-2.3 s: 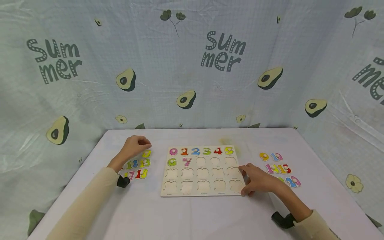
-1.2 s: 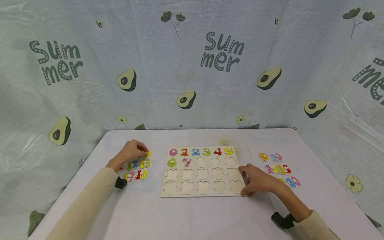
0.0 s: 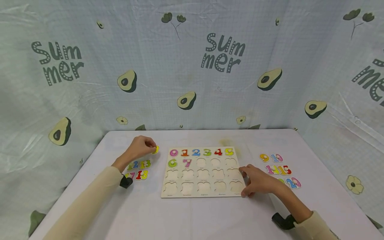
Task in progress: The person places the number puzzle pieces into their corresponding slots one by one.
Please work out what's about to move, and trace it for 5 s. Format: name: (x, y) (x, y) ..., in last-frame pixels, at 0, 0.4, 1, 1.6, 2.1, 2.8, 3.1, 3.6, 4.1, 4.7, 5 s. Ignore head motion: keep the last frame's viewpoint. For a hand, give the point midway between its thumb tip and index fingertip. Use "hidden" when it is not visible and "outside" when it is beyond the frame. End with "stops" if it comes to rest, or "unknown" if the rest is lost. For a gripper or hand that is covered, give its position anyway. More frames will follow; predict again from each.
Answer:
yellow number 8 puzzle piece: (155, 149) (168, 149) (183, 150) (196, 154) (200, 161) stops
left hand: (153, 149) (165, 149) (180, 150) (192, 155) (199, 160) (201, 162) (201, 162) (198, 157) (175, 156) (167, 168) (167, 169)

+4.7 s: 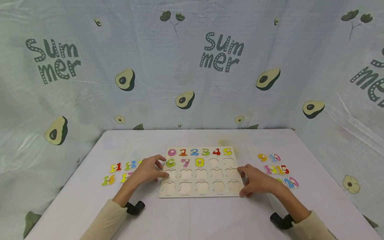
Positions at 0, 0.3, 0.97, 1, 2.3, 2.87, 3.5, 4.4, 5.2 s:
orange number 9 puzzle piece: (262, 157) (262, 157) (262, 157) (262, 157) (262, 157) (261, 157) (256, 152) (230, 151) (214, 160)
right hand: (235, 183) (235, 183) (236, 175) (237, 173) (258, 158) (259, 158) (254, 152) (229, 153) (212, 160)

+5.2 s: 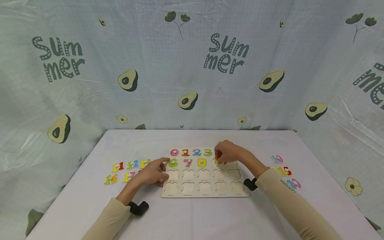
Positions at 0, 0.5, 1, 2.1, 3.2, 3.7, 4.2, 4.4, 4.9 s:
right hand: (215, 161) (213, 164) (212, 164) (212, 164) (220, 156) (219, 159) (212, 163) (212, 164) (223, 159)

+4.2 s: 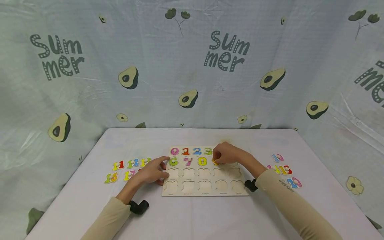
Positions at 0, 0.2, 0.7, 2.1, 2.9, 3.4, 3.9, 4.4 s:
blue and pink number 10 puzzle piece: (278, 158) (278, 158) (278, 158) (278, 158) (278, 158) (279, 158) (276, 156) (268, 153)
right hand: (212, 162) (212, 162) (223, 157) (273, 151) (274, 157) (274, 158) (272, 155) (264, 152)

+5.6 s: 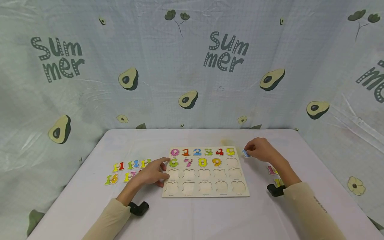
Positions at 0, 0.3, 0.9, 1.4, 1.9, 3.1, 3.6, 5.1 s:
blue and pink number 10 puzzle piece: (247, 153) (242, 154) (236, 157) (232, 160) stops
right hand: (243, 151) (239, 152) (232, 155) (229, 157) (228, 159) (228, 160) (227, 161) (236, 171)

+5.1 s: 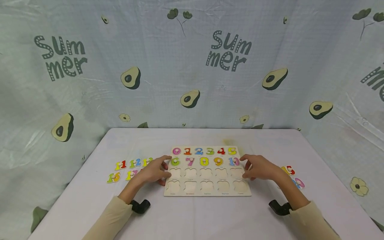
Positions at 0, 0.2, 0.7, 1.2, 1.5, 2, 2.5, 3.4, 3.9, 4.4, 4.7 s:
left hand: (169, 167) (169, 167) (165, 162) (139, 151) (127, 154) (123, 162) (123, 167) (119, 164) (119, 165) (119, 164) (120, 161)

